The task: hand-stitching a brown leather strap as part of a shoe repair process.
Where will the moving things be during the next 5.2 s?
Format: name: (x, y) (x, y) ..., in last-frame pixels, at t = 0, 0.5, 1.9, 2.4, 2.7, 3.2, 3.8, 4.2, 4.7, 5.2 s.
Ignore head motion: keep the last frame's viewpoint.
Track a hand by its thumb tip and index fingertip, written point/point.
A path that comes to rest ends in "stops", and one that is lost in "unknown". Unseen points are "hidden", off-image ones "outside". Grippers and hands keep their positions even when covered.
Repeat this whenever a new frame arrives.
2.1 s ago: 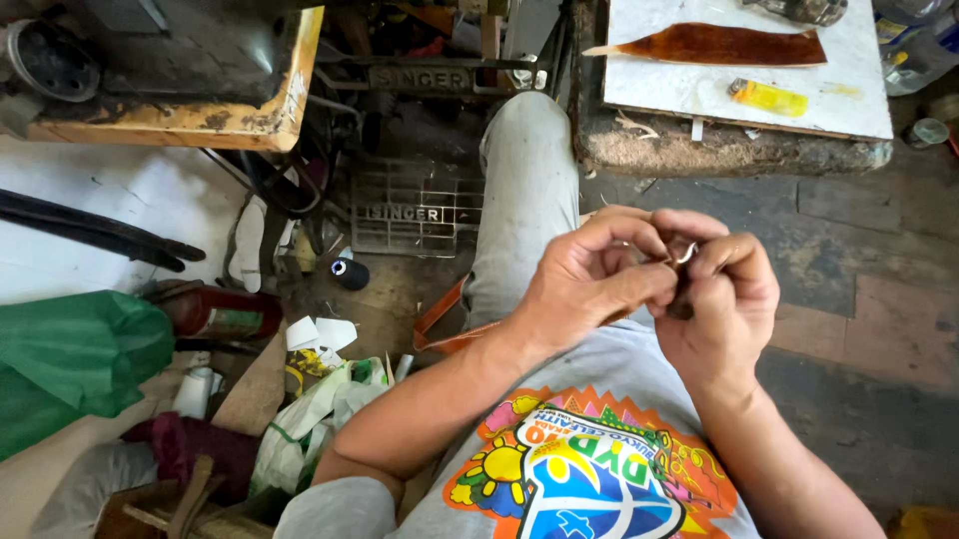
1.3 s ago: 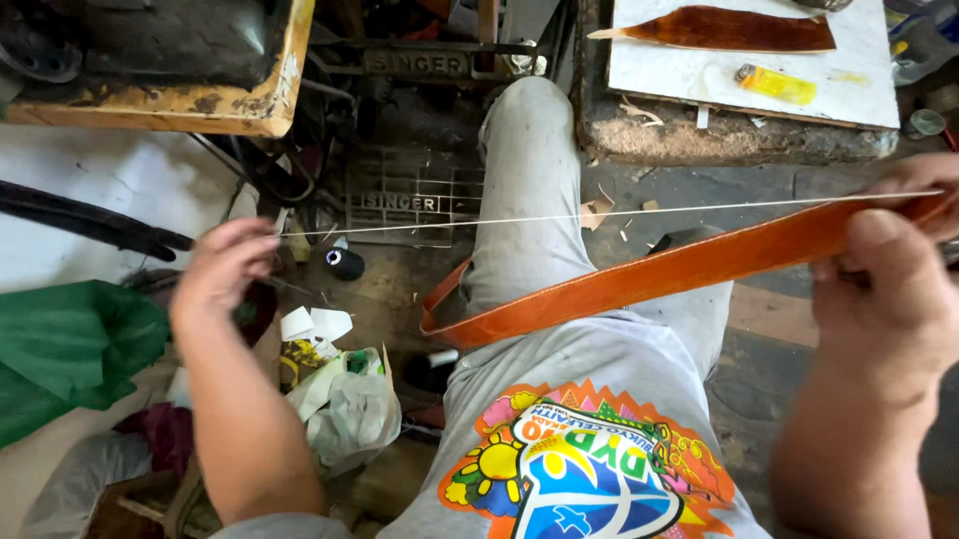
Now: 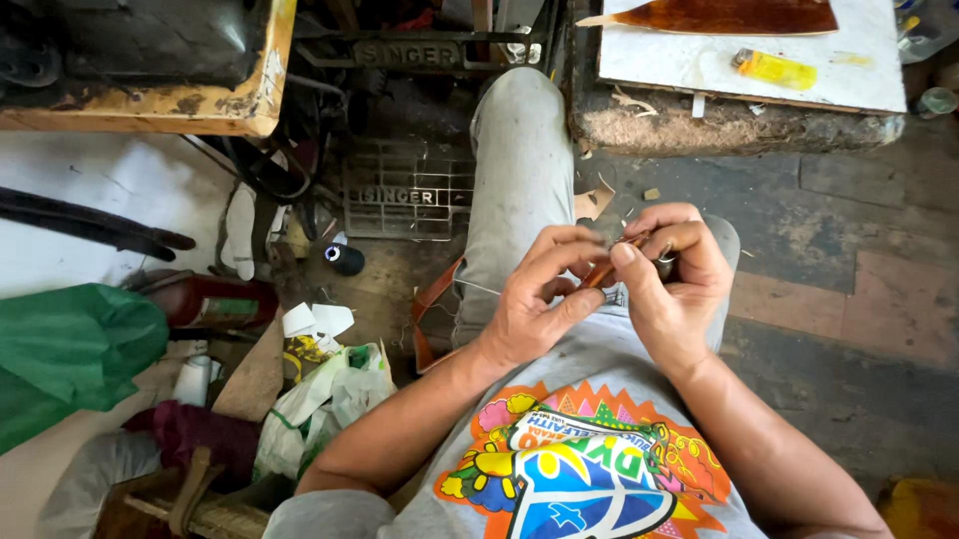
brown leather strap: (599, 274) (597, 285) (593, 245) (604, 255) (613, 230) (642, 238) (588, 209) (589, 201) (577, 217) (576, 219)
wooden-handled stitching awl: (664, 264) (663, 273) (678, 282) (696, 280) (716, 225) (736, 204) (642, 243) (595, 238) (661, 248) (639, 254)
white thread: (479, 286) (478, 288) (634, 239) (649, 243) (657, 210) (682, 207) (619, 212) (601, 195) (618, 198) (607, 206)
left hand: (604, 295)/(605, 244) (608, 269)/(608, 244) (603, 259)/(602, 230) (607, 264)/(613, 242) (597, 247)/(605, 226) (621, 259)/(634, 237) (595, 225)/(593, 198) (576, 219)/(581, 193) (579, 233)/(572, 199) (574, 236)/(569, 201)
right hand: (619, 248)/(644, 264) (621, 261)/(651, 273) (670, 262)/(670, 261) (684, 255)/(687, 246) (705, 192)/(719, 192) (724, 178)/(734, 174) (642, 247)/(638, 236) (581, 245)/(578, 227) (648, 225)/(643, 216) (628, 232)/(617, 222)

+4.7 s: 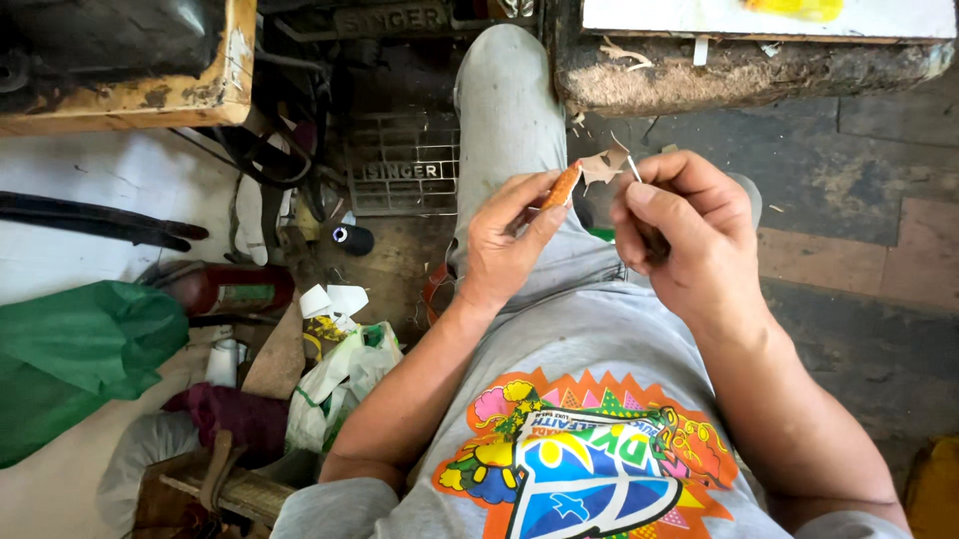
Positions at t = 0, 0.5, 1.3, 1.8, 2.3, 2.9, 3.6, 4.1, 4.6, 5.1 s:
brown leather strap: (560, 190) (559, 192) (563, 198) (565, 198) (566, 198) (565, 204) (564, 205) (564, 206) (569, 218) (507, 278)
wooden-handled stitching awl: (649, 222) (627, 229) (612, 225) (616, 221) (615, 225) (619, 222) (616, 219) (619, 219) (613, 208) (633, 214)
white thread: (599, 168) (590, 177) (599, 182) (602, 181) (601, 182) (603, 183) (602, 182) (602, 181) (599, 189) (586, 198)
left hand: (564, 208)/(554, 170) (558, 211)/(551, 173) (563, 219)/(558, 181) (564, 219)/(561, 182) (561, 217)/(559, 180) (561, 222)/(566, 182) (563, 225)/(569, 181) (564, 229)/(571, 184) (574, 234)/(587, 189) (542, 210)/(549, 215)
right hand: (633, 197)/(628, 187) (614, 205)/(601, 194) (586, 221)/(572, 203) (589, 219)/(574, 201) (588, 222)/(573, 205) (596, 217)/(584, 197) (598, 215)/(584, 193) (598, 212)/(585, 193) (600, 205)/(600, 193) (578, 221)/(598, 175)

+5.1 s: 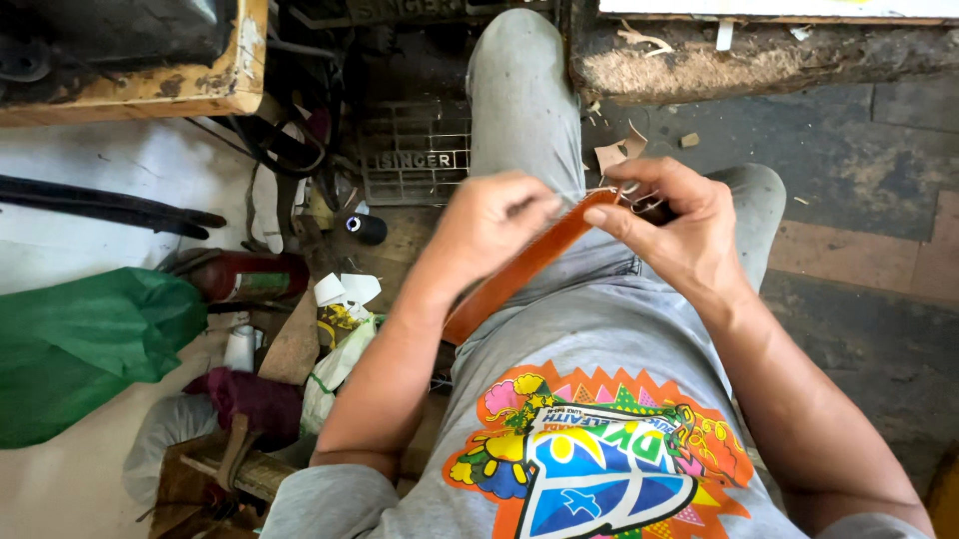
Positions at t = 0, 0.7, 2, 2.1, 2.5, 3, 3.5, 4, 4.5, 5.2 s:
brown leather strap: (517, 273) (523, 274) (575, 229) (572, 228) (583, 181) (578, 174) (580, 177) (582, 188) (522, 275) (507, 283)
wooden-handled stitching awl: (647, 208) (649, 197) (641, 193) (641, 193) (620, 194) (628, 196) (629, 197) (633, 184) (641, 198) (648, 192)
white thread: (599, 192) (535, 164) (504, 192) (504, 193) (603, 174) (595, 167) (594, 170) (596, 174) (605, 181) (579, 209)
left hand: (553, 204)/(560, 209) (473, 142)/(465, 92) (600, 212)/(605, 196) (597, 206)/(604, 191) (586, 183)/(575, 173) (583, 188)/(573, 167) (588, 190)/(578, 169) (596, 199)/(599, 182) (553, 185)/(565, 187) (556, 251)/(568, 255)
right hand: (591, 215)/(612, 168) (596, 204)/(622, 170) (614, 176)/(613, 182) (613, 178)/(615, 184) (594, 199)/(606, 197) (600, 194)/(591, 175) (601, 187)/(590, 173) (606, 188)/(610, 182) (584, 202)/(601, 164) (631, 175)/(630, 179)

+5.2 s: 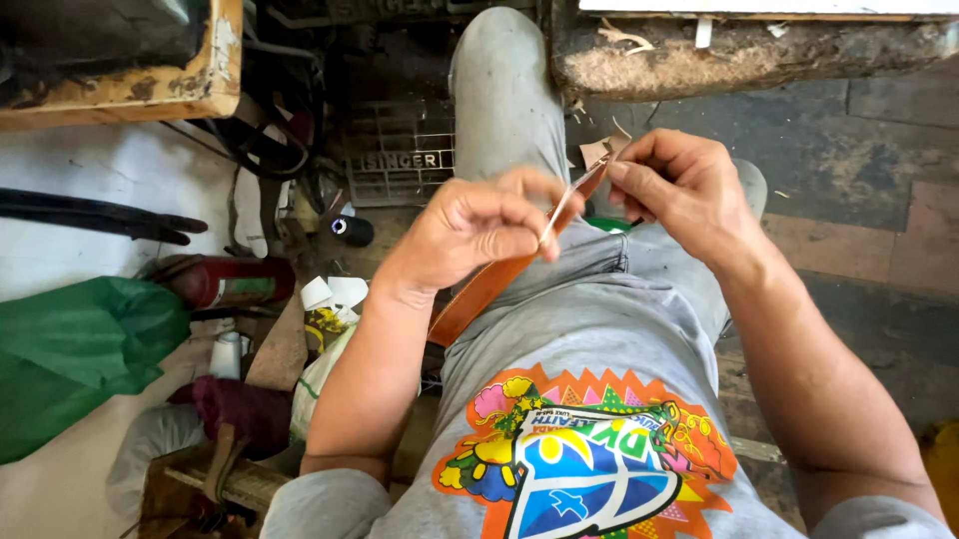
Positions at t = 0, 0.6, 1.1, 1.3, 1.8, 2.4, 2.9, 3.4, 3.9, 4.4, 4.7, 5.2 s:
brown leather strap: (494, 281) (520, 263) (572, 199) (560, 211) (577, 169) (565, 165) (562, 179) (553, 194) (552, 193) (550, 198) (548, 201) (547, 207)
wooden-handled stitching awl: (632, 187) (632, 191) (625, 188) (621, 196) (621, 208) (609, 195) (559, 236) (633, 189) (629, 193) (611, 187) stops
white thread: (563, 207) (597, 169) (592, 166) (474, 205) (587, 166) (580, 161) (570, 179) (604, 162) (599, 164) (579, 169) stops
left hand: (541, 250)/(553, 253) (573, 170)/(592, 164) (579, 184)/(599, 187) (594, 196)/(595, 172) (579, 177)/(568, 150) (568, 179)/(557, 156) (559, 170)/(549, 153) (560, 167)/(549, 150) (563, 169)/(551, 149) (565, 170)/(553, 148) stops
right hand: (616, 170)/(614, 175) (614, 180)/(613, 186) (606, 172)/(607, 179) (592, 171)/(595, 173) (582, 204)/(581, 203) (580, 193)/(573, 178) (543, 225)/(532, 222) (642, 149)/(611, 145) (626, 167)/(600, 147) (579, 184)/(567, 159) (579, 180)/(569, 157) (586, 180)/(570, 158)

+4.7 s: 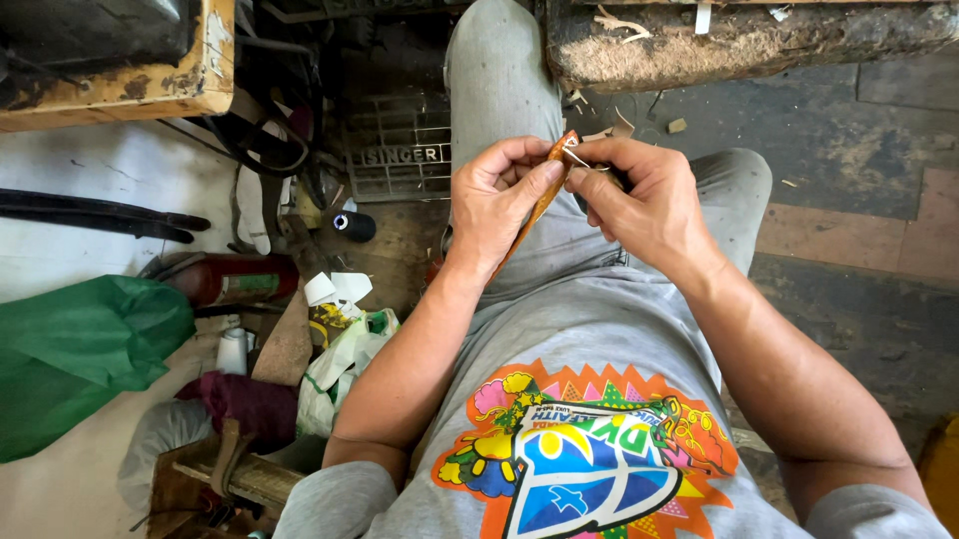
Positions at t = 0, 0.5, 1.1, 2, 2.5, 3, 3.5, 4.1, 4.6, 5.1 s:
brown leather strap: (544, 195) (543, 201) (560, 170) (508, 251) (507, 251) (564, 177) (533, 229) (550, 192) (553, 157) (555, 155)
wooden-handled stitching awl: (605, 177) (609, 175) (613, 170) (623, 171) (626, 166) (616, 165) (601, 205) (611, 162) (616, 157) (614, 154)
white thread: (577, 159) (578, 157) (583, 151) (551, 156) (542, 157) (573, 147) (533, 194) (578, 167) (572, 133) (573, 131)
left hand: (562, 164)/(549, 143) (564, 167)/(550, 143) (574, 173)/(575, 152) (515, 170)/(524, 141) (536, 167)/(548, 153) (542, 170)/(562, 180) (511, 172)/(523, 159) (562, 198)/(554, 172) (549, 162)/(549, 128) (550, 164)/(548, 129)
right hand: (573, 172)/(563, 148) (581, 172)/(564, 149) (586, 169)/(579, 158) (586, 159)/(589, 163) (589, 156)/(586, 166) (600, 139)/(598, 148) (578, 197)/(579, 186) (569, 186)/(576, 164) (591, 146)/(578, 137) (586, 142)/(575, 134)

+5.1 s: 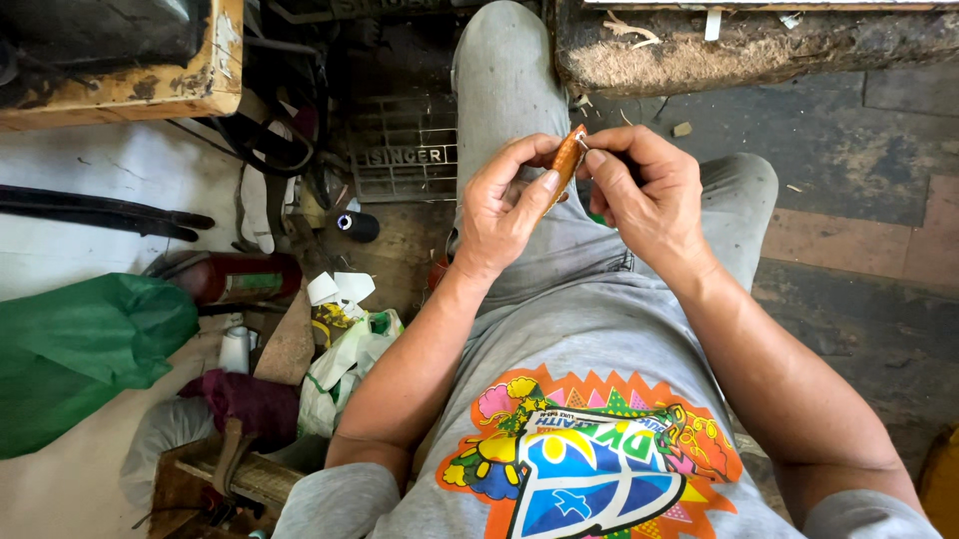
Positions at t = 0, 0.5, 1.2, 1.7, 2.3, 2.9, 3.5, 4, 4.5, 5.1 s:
brown leather strap: (563, 165) (566, 162) (570, 158) (571, 157) (575, 156) (575, 158) (573, 159) (575, 160) (557, 204) (517, 252)
wooden-handled stitching awl: (622, 163) (620, 165) (629, 189) (627, 199) (633, 187) (628, 176) (627, 171) (630, 171) (644, 171) (655, 171)
white thread: (581, 141) (584, 136) (586, 153) (589, 152) (591, 155) (595, 150) (592, 148) (597, 149) (610, 153) (545, 157)
left hand: (559, 173)/(557, 138) (562, 172)/(561, 139) (561, 165)/(559, 138) (565, 166)/(563, 139) (567, 170)/(567, 139) (569, 171)/(569, 139) (566, 171)/(569, 144) (570, 174)/(573, 145) (571, 163)/(575, 107) (484, 174)/(490, 170)
right hand: (594, 151)/(583, 143) (597, 145)/(591, 131) (596, 177)/(606, 149) (608, 197)/(608, 181) (603, 180)/(607, 166) (603, 162)/(605, 152) (607, 163)/(607, 152) (607, 163)/(605, 153) (612, 164)/(621, 160) (624, 154)/(624, 145)

